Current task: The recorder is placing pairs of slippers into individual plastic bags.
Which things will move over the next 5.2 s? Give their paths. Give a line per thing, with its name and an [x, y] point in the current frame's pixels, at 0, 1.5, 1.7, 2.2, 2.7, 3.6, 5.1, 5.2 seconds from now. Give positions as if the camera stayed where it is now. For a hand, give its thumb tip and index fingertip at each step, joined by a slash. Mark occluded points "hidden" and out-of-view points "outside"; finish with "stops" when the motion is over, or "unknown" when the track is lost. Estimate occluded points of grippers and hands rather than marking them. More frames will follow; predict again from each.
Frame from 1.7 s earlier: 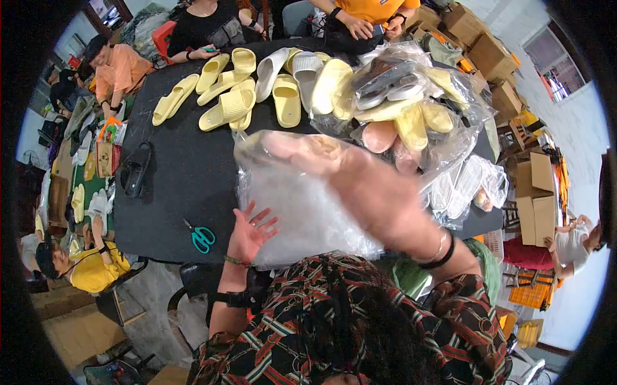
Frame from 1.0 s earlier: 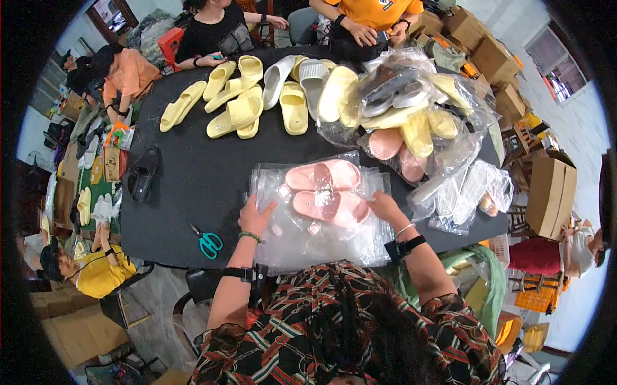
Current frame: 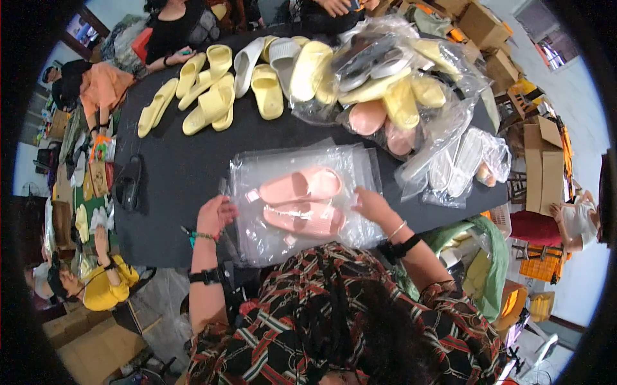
pair of pink slippers: [303, 201] [307, 199] [310, 200] [311, 201] [309, 204] [172, 213] [259, 201] [244, 197]
clear plastic bag: [292, 202] [299, 194] [302, 194] [302, 195] [307, 192] stops
left hand: [218, 197]/[227, 200] [260, 225]/[280, 210] [263, 220]/[280, 209] [300, 215]/[311, 199] [298, 220]/[304, 211] [165, 217]/[160, 216] [254, 205]/[253, 203] [239, 201]/[238, 197]
right hand: [353, 210]/[357, 193] [358, 226]/[347, 176] [356, 224]/[346, 175] unknown

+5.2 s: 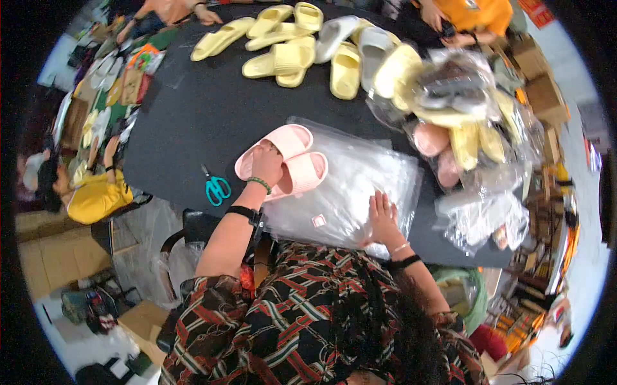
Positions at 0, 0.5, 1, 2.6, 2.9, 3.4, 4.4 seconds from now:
pair of pink slippers: [283, 162] [171, 113] [157, 119] stops
pair of yellow slippers: [477, 144] [477, 144] [477, 144] [486, 173] [486, 191] [500, 190] [361, 166]
clear plastic bag: [485, 161] [485, 161] [485, 161] [498, 190] [493, 205] [514, 203] [355, 150]
left hand: [279, 164]/[279, 160] [170, 113]/[159, 109] [316, 229]/[330, 190] unknown
right hand: [363, 246]/[375, 196] [365, 249]/[379, 199] [363, 248]/[375, 197] [529, 215]/[533, 207] [525, 231]/[524, 232] [556, 198]/[551, 188] [441, 173]/[471, 113]

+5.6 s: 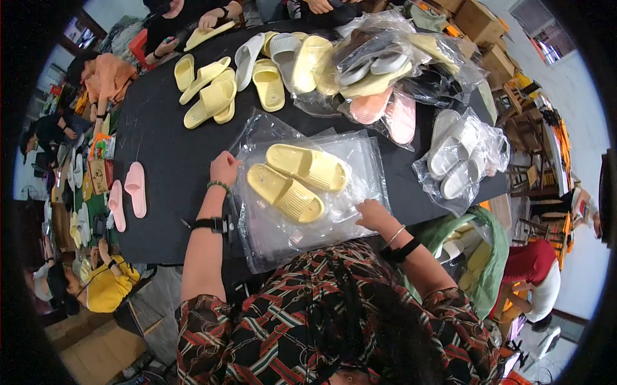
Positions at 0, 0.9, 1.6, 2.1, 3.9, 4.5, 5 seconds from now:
pair of yellow slippers: [297, 181] [297, 179] [289, 182] [314, 176] [308, 192] [306, 192] [316, 192]
clear plastic bag: [294, 178] [299, 184] [274, 186] [298, 183] [303, 193] [301, 193] [313, 191]
left hand: [240, 164]/[231, 163] [233, 198]/[231, 196] [252, 176]/[256, 176] [279, 194]/[283, 195] [263, 218]/[273, 210] [268, 215]/[283, 194] [316, 194]/[327, 177]
right hand: [356, 224]/[360, 210] [372, 185]/[377, 184] [356, 207]/[369, 194] [355, 215]/[373, 195] [350, 199]/[351, 202] [350, 197]/[353, 199] [363, 195]/[364, 197]

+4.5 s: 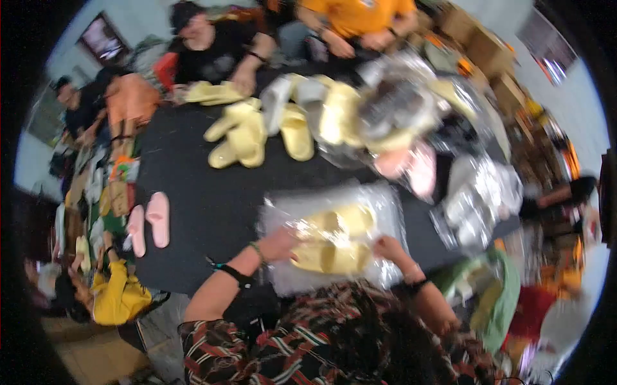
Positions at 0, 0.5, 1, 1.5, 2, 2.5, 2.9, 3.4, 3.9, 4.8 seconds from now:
pair of yellow slippers: [333, 240] [342, 240] [349, 236] [322, 239] [325, 238] [318, 245] [321, 241] stops
clear plastic bag: [328, 241] [338, 238] [342, 231] [335, 230] [338, 229] [330, 232] [334, 229] stops
left hand: [295, 260]/[311, 241] [342, 242]/[354, 227] [350, 239]/[357, 228] [326, 242]/[332, 232] [332, 241]/[337, 227] [321, 253]/[322, 235] stops
right hand: [373, 245]/[375, 248] [384, 243]/[386, 245] [388, 240]/[393, 239] [389, 238]/[393, 234] [389, 238]/[395, 236] [384, 235]/[391, 232] [387, 235]/[391, 232] stops

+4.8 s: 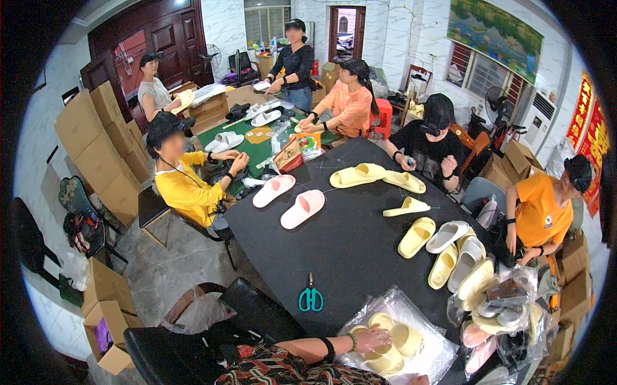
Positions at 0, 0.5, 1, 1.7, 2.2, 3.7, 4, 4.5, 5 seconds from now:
pair of yellow slippers: [387, 344] [387, 344] [390, 346] [385, 341] [387, 341] [384, 340] [357, 313] [405, 315] [386, 352]
left hand: [375, 351]/[392, 340] [377, 352]/[392, 341] [381, 351]/[394, 343] [370, 345]/[389, 338] [373, 345]/[387, 338] [382, 338]/[387, 340] [352, 309]/[356, 309] [395, 321]/[402, 313] [387, 352]/[390, 351]
right hand: [413, 377]/[415, 379] [414, 376]/[416, 379] [408, 380]/[413, 382] [412, 373]/[416, 376] [409, 373]/[413, 375] outside/[422, 365] outside/[420, 363] outside/[429, 363] outside/[420, 367]

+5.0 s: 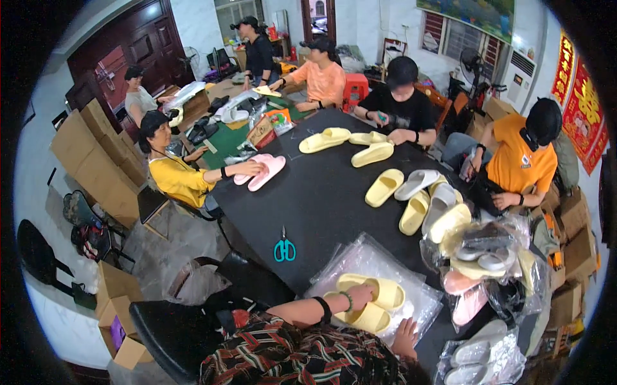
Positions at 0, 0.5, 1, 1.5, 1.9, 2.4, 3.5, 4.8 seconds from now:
pair of yellow slippers: [364, 302] [362, 301] [359, 297] [362, 288] [364, 287] [366, 289] [308, 205] [278, 170]
left hand: [365, 302]/[368, 301] [360, 303]/[363, 302] [358, 298]/[361, 296] [363, 289]/[365, 289] [358, 289]/[362, 289] [354, 288]/[358, 287] [303, 204]/[305, 203] [353, 318]/[370, 296]
right hand: [388, 343]/[407, 320] [384, 342]/[409, 313] [387, 343]/[403, 319] [384, 349]/[410, 314] [380, 348]/[401, 318] [376, 352]/[400, 319] [384, 346]/[405, 319] [509, 263]/[523, 277]

